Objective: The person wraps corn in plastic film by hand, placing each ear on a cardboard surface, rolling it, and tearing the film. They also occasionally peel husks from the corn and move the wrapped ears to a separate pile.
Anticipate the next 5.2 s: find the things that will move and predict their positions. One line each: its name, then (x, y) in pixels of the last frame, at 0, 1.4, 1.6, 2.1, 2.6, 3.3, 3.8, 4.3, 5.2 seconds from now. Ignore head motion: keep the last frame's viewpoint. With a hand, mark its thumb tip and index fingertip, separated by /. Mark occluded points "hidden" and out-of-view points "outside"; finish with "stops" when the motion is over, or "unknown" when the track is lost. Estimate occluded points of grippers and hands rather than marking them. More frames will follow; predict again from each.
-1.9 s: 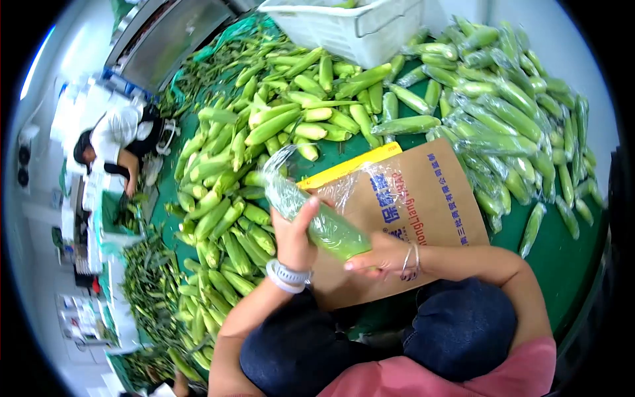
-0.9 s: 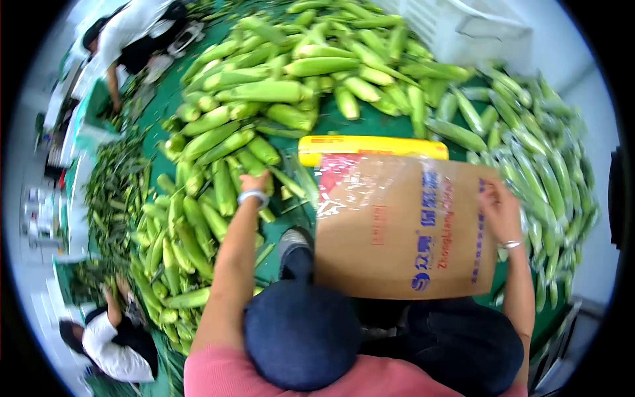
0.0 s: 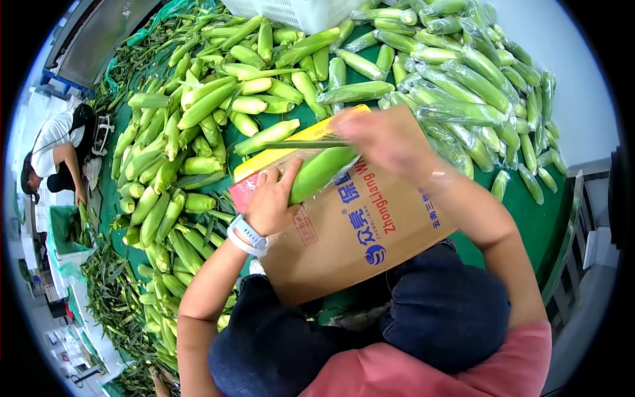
ear of corn: (319, 172) (341, 166) (347, 269) (236, 228) (300, 214) hidden hidden hidden hidden
ear of corn: hidden hidden hidden hidden (162, 273) (180, 241) (310, 160) (295, 172) (306, 235)
clear plastic film: (332, 189) (299, 171) (310, 187) (297, 175) (297, 175) (297, 175) (339, 174) (286, 203) (298, 189)
green corn husk: hidden hidden hidden hidden hidden hidden (334, 148) (160, 107) hidden
left hand: (295, 206)/(295, 160) (322, 199)/(314, 167) (308, 289)/(321, 265) (215, 230)/(250, 210) (259, 212)/(259, 221) (187, 256)/(196, 242) (286, 194)/(285, 157) (145, 104)/(165, 103) (331, 266)/(315, 236)
right hand: (348, 140)/(341, 146) (326, 148)/(331, 132) (331, 146)/(336, 142) (308, 250)/(289, 226) (341, 184)/(328, 161) (384, 157)/(406, 151) (411, 144)/(407, 151) (305, 175)/(285, 135) (312, 197)/(298, 181)

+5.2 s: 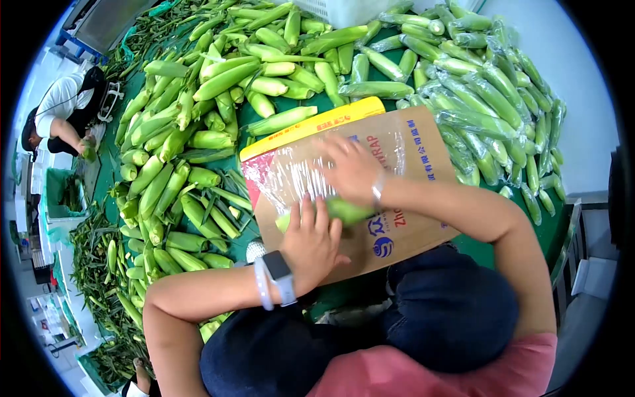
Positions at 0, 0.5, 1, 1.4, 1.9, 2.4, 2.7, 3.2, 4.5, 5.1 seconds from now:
ear of corn: (327, 213) (358, 208) (247, 196) (285, 211) hidden hidden hidden hidden hidden hidden
ear of corn: hidden hidden hidden (178, 231) (194, 216) (227, 131) (323, 144) (303, 151) (291, 263) (271, 183)
clear plastic film: (313, 174) (324, 167) (312, 156) (312, 156) (312, 156) (310, 165) (352, 160) (288, 183) (316, 170) (316, 153)
left hand: (342, 252)/(330, 219) (332, 221)/(345, 197) (245, 195)/(265, 172) (270, 184)/(266, 197) (217, 225)/(204, 232) (243, 180)/(221, 153) (290, 178)/(289, 141) (271, 211)/(262, 208) (273, 288)/(297, 271) (248, 176)/(267, 143)
right hand: (329, 180)/(317, 163) (343, 129)/(343, 123) (312, 230)/(303, 196) (356, 183)/(348, 163) (526, 70)/(519, 60) (370, 174)/(391, 171) (450, 141)/(443, 141) (325, 165)/(305, 135) (357, 143)/(352, 134) (290, 238)/(278, 236)

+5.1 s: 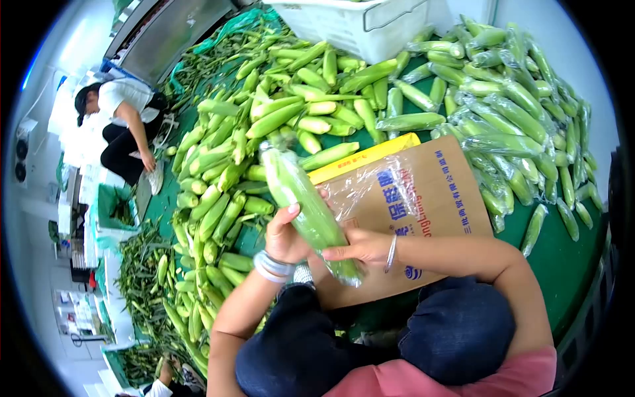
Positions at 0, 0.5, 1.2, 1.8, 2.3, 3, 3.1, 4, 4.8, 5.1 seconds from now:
ear of corn: (308, 211) (312, 268) hidden hidden hidden hidden hidden hidden hidden hidden
ear of corn: hidden hidden (207, 290) (337, 178) (338, 177) (386, 234) (373, 217) (310, 248) (405, 211) hidden
clear plastic film: (367, 189) (367, 189) (367, 189) (387, 186) (335, 203) (358, 200) (352, 189) (375, 173) stops
left hand: (292, 206)/(308, 180) (335, 218)/(342, 230) (224, 299)/(216, 305) (315, 180)/(326, 178) (324, 222)/(314, 217) (394, 266)/(386, 242) (403, 260)/(401, 208) (310, 236)/(318, 214) (302, 224)/(318, 230) (220, 283)/(212, 291)
right hand: (324, 255)/(316, 255) (402, 203)/(388, 190) (453, 158)/(453, 147) (446, 191)/(444, 199) (359, 185)/(342, 162) (382, 200)/(376, 182) (376, 160)/(377, 152) (366, 244)/(356, 211) (441, 199)/(445, 188) (560, 115)/(569, 113)

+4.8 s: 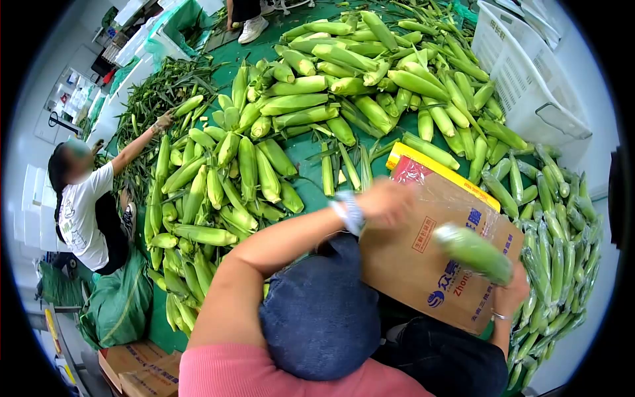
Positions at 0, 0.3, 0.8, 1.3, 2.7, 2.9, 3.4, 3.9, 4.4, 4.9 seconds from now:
ear of corn: (227, 154) (229, 153) (335, 142) (522, 193) (460, 211) (463, 225) (460, 225) (450, 224) (476, 192) (511, 204)
clear plastic film: (442, 194) (442, 194) (430, 196) (453, 211) (451, 198) (451, 198) (451, 198) (451, 198) (451, 198) (459, 213)
left hand: (411, 191)/(411, 207) (252, 164)/(235, 165) (302, 154)/(320, 153) (448, 197)/(470, 197) (399, 217)/(413, 195) (408, 227)/(418, 205) (408, 238)/(413, 212) (388, 237)/(399, 210) (402, 220)/(411, 179) (451, 193)/(470, 175)
right hand: (503, 270)/(510, 266) (574, 300)/(577, 306) (485, 253)/(493, 269) (500, 262)/(493, 274) (476, 350)/(481, 347) (479, 363)/(481, 365) (490, 363)/(490, 369) (545, 373)/(545, 368) (487, 296)/(492, 292) (492, 248)/(489, 257)

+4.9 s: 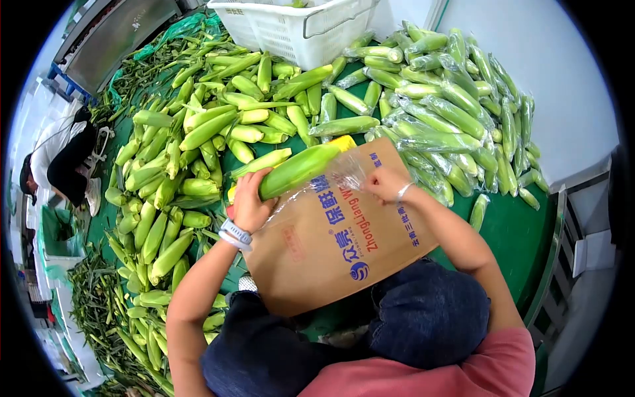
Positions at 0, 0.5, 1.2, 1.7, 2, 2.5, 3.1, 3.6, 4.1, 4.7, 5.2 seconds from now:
ear of corn: (296, 171) (302, 192) (319, 285) (313, 204) (345, 228) (243, 267) (306, 219) hidden hidden hidden hidden
ear of corn: hidden hidden hidden hidden hidden hidden hidden hidden (191, 278) (224, 222) (172, 236)
clear plastic film: (317, 186) (304, 218) (322, 223) (290, 189) (299, 190) (296, 186) stops
left hand: (274, 199)/(270, 171) (295, 209)/(289, 181) (294, 287)/(306, 288) (342, 229)/(323, 186) (331, 253)/(334, 229) (237, 240)/(265, 238) (262, 202)/(255, 215) (206, 261)/(196, 263) (191, 274)/(193, 284) (240, 248)/(236, 234) (205, 264)/(177, 249)
right hand: (363, 185)/(372, 190) (315, 189)/(307, 169) (341, 291)/(326, 270) (315, 155)/(317, 140) (333, 167)/(335, 155) (305, 233)/(300, 208) (348, 211)/(343, 200) (489, 101)/(505, 95) (377, 184)/(382, 169) (335, 262)/(336, 258) (315, 144)/(329, 139)

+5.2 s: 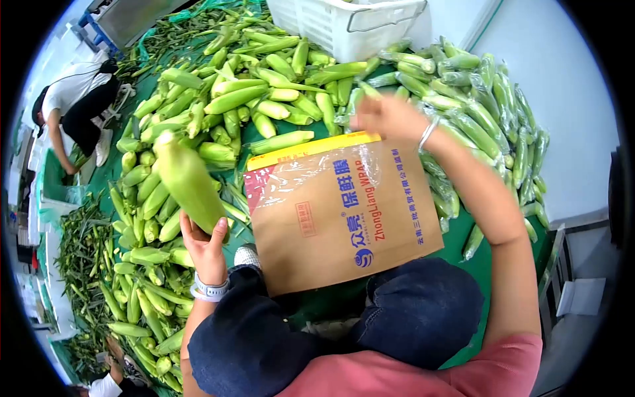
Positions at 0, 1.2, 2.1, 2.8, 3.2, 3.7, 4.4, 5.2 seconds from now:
ear of corn: (190, 184) (312, 175) (347, 164) (203, 287) (155, 264) (168, 314) (197, 332) (293, 237)
clear plastic film: (313, 174) (291, 193) (299, 165) (293, 180) hidden hidden hidden hidden
left hand: (219, 218)/(192, 199) (251, 233)/(246, 237) (335, 189)/(334, 157) (200, 293)/(228, 273) (139, 266)/(145, 245) (127, 318)/(133, 310) (177, 329)/(202, 319) (226, 343)/(211, 318)
right hand: (353, 123)/(364, 123) (329, 185)/(320, 160) (349, 143)/(347, 138) (345, 166)/(347, 161) (208, 294)/(201, 239) (223, 303)/(198, 280) (189, 325)/(176, 330) (321, 251)/(303, 228)

